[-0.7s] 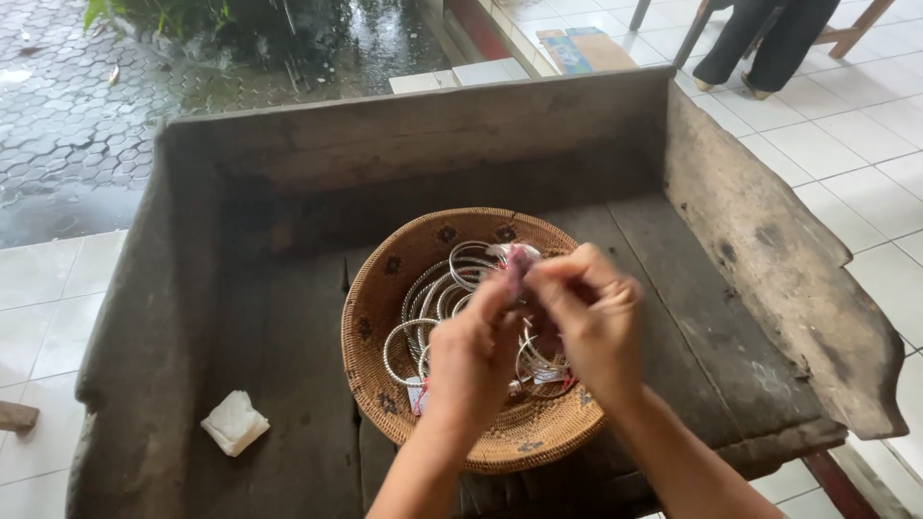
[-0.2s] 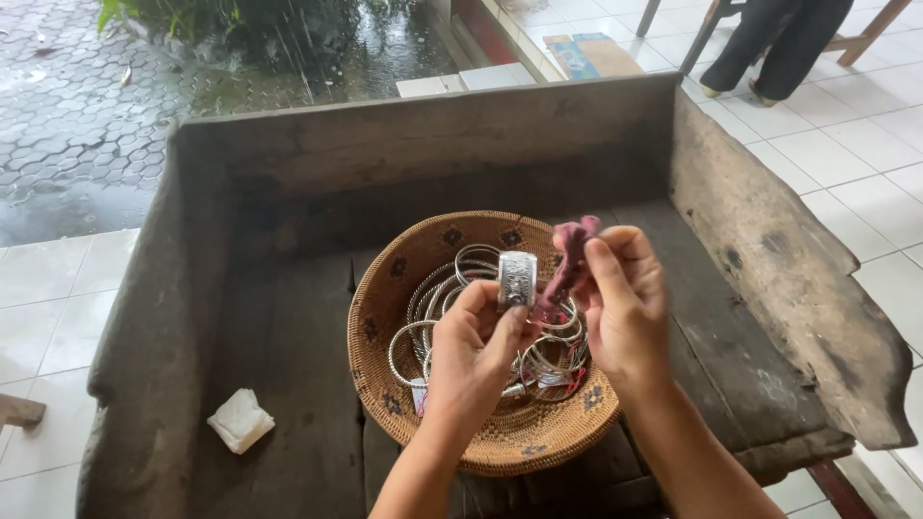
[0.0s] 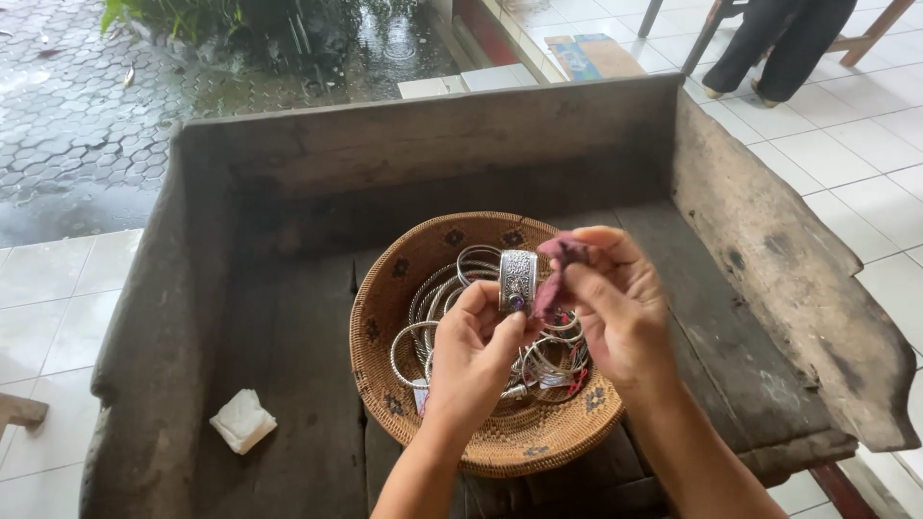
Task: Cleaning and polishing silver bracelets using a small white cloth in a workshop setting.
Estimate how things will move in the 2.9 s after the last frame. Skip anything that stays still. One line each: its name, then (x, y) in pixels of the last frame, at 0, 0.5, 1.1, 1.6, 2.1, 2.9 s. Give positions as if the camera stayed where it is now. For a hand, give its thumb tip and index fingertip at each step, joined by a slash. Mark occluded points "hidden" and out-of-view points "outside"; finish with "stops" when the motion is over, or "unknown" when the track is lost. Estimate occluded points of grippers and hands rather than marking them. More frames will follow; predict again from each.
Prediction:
wide engraved silver cuff bracelet: (518, 280) (520, 285) (499, 281) (507, 280) (506, 269) (507, 271)
small pink polishing cloth: (557, 268) (590, 251) (510, 268) (505, 256) (512, 251) (511, 248)
left hand: (525, 317)/(529, 301) (539, 317)/(532, 312) (518, 315)/(528, 295) (508, 308)/(523, 296) (514, 306)/(521, 291) (518, 307)/(525, 295)
right hand: (569, 276)/(575, 240) (623, 251)/(627, 245) (532, 296)/(518, 269) (525, 296)/(505, 248) (535, 297)/(522, 239) (542, 297)/(523, 239)

